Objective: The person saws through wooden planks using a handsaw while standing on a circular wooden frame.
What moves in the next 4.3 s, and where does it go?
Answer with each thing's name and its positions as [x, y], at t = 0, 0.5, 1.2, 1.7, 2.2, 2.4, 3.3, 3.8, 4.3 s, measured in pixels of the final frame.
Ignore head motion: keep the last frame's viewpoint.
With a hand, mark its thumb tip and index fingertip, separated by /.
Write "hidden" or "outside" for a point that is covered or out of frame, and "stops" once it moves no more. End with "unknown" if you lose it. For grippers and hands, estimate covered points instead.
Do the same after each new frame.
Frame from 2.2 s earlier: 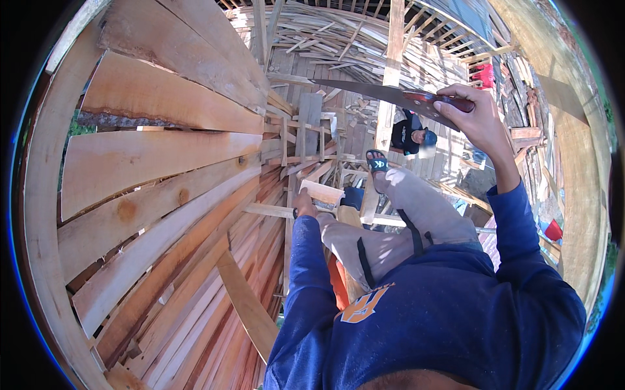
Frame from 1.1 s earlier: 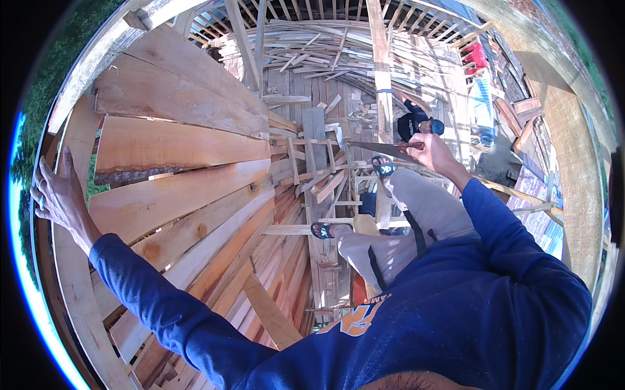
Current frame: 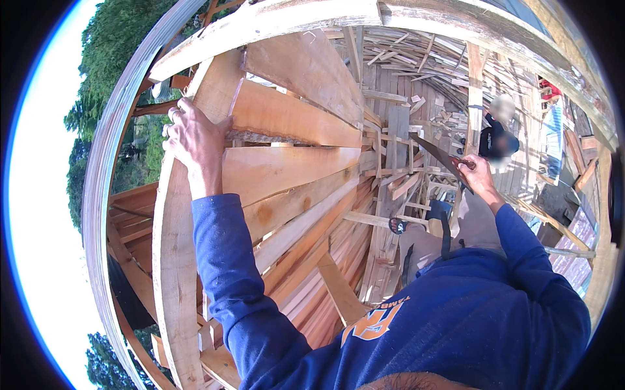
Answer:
handsaw with reddish-brown handle: [444, 158] [439, 154] [463, 160] [445, 144] [465, 161] [476, 176] [479, 110] [456, 122] [453, 118]
left hand: [225, 122]/[184, 106] [227, 126]/[188, 108] [221, 136]/[185, 113] [218, 134]/[184, 114] [218, 131]/[183, 110] [219, 127]/[185, 106] [222, 117]/[194, 99] [213, 99]/[193, 90] [222, 118]/[191, 98]
right hand: [462, 165]/[463, 163] [454, 161]/[456, 157] [478, 172]/[480, 170] [473, 164]/[472, 159] [482, 184]/[483, 176] [486, 189]/[484, 175] [538, 65]/outside [530, 58]/outside [526, 58]/outside

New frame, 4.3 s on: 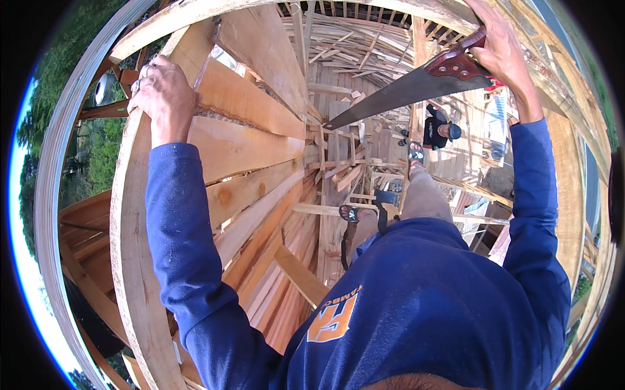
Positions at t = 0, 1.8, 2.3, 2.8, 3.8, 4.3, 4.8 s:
handsaw with reddish-brown handle: [412, 88] [428, 79] [438, 64] [422, 67] [455, 89] [400, 86] [375, 89]
left hand: [184, 92]/[156, 69] [146, 93]/[119, 96] unknown
right hand: [479, 40]/outside [476, 50]/[470, 20] [478, 52]/[471, 13] [488, 50]/[479, 11] [545, 120]/[550, 110] [472, 135]/[479, 125] [442, 126]/[447, 117]

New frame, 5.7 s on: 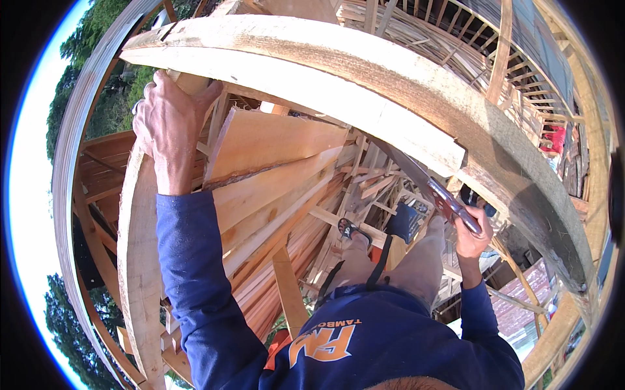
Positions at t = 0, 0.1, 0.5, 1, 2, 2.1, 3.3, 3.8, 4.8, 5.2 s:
handsaw with reddish-brown handle: [422, 178] [408, 168] [406, 157] [404, 164] [379, 190] [378, 191] [388, 186] [447, 215] [346, 254] [352, 228]
left hand: [216, 86]/[167, 86] [217, 85]/[171, 88] [224, 82]/[180, 82] [225, 75]/[182, 76] [239, 57]/[195, 48] [238, 56]/[195, 48] [307, 98]/[296, 79] [305, 59]/[278, 52] [292, 33]/[303, 31] [282, 43]/[292, 45]
right hand: [459, 215]/[464, 211] [461, 217]/[469, 209] [475, 219]/[479, 212] [466, 218]/[471, 213] [420, 230]/[428, 225] [419, 230]/[428, 225] [435, 223]/[443, 216] [488, 310]/[504, 309] [441, 335]/[404, 343] [448, 324]/[406, 331]

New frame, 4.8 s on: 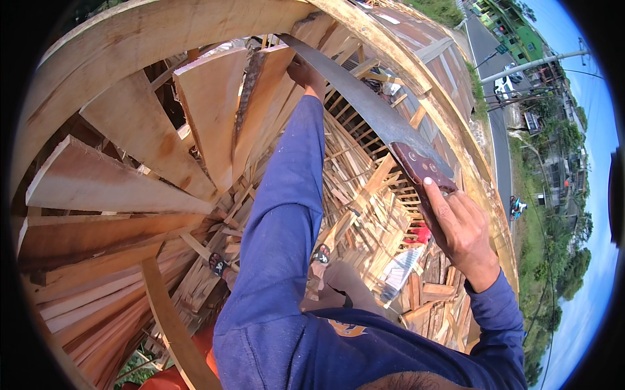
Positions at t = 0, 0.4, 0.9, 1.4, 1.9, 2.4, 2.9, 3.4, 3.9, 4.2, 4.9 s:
handsaw with reddish-brown handle: [381, 119] [375, 116] [391, 106] [389, 112] [382, 114] [372, 110] [366, 107] [328, 63] [330, 62] [327, 61] [366, 101]
left hand: [302, 50]/[303, 55] [297, 49]/[292, 58] [287, 53]/[280, 63] [283, 52]/[287, 46] [286, 52]/[289, 48] [288, 54]/[290, 48] [288, 50]/[286, 44] [301, 54]/[303, 46] [293, 51]/[300, 43] [296, 56]/[305, 49] [289, 53]/[290, 48]
right hand: [433, 209]/[431, 176] [430, 210]/[424, 175] [447, 197]/[446, 163] [445, 204]/[445, 167] [429, 207]/[429, 171] [419, 208]/[418, 169] [414, 195]/[407, 154] [369, 121]/[355, 83] [371, 118]/[358, 82] [374, 123]/[359, 87] [403, 153]/[394, 119]

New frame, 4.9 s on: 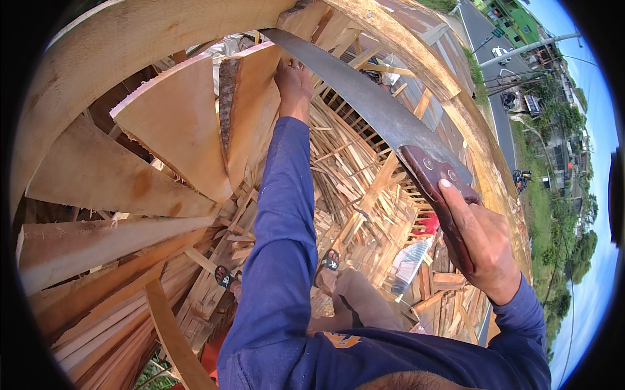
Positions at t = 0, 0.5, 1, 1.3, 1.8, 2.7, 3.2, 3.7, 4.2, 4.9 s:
handsaw with reddish-brown handle: [383, 115] [376, 110] [355, 94] [394, 126] [371, 106] [411, 123] [386, 123] [376, 133] [367, 137] [366, 112]
right hand: [430, 185]/[423, 144] [430, 210]/[428, 160] [437, 215]/[423, 155] [460, 248]/[461, 202] [447, 236]/[438, 176] [484, 261]/[490, 224] [452, 255]/[459, 218] [430, 263]/[442, 213] [432, 274]/[434, 227] [424, 234]/[425, 194]

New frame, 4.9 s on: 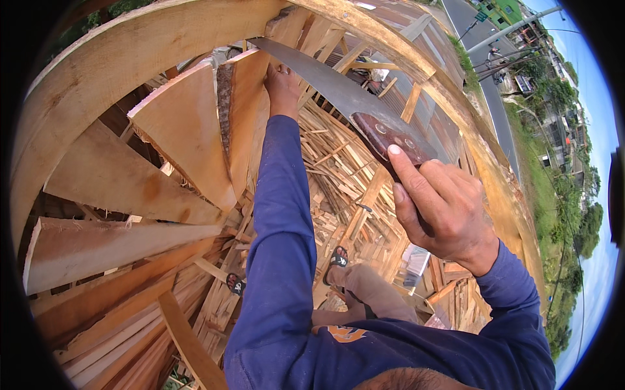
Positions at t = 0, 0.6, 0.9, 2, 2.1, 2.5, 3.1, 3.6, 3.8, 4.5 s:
handsaw with reddish-brown handle: [347, 97] [368, 114] [340, 105] [373, 128] [367, 117] [375, 119] [364, 122] [352, 104] [353, 106] [369, 120]
right hand: [414, 197]/[407, 157] [434, 217]/[422, 188] [413, 210]/[397, 175] [449, 245]/[432, 216] [446, 232]/[429, 199] [456, 237]/[443, 205] [433, 231]/[424, 202] [424, 210]/[406, 177] [424, 200]/[406, 171] [445, 233]/[430, 207]

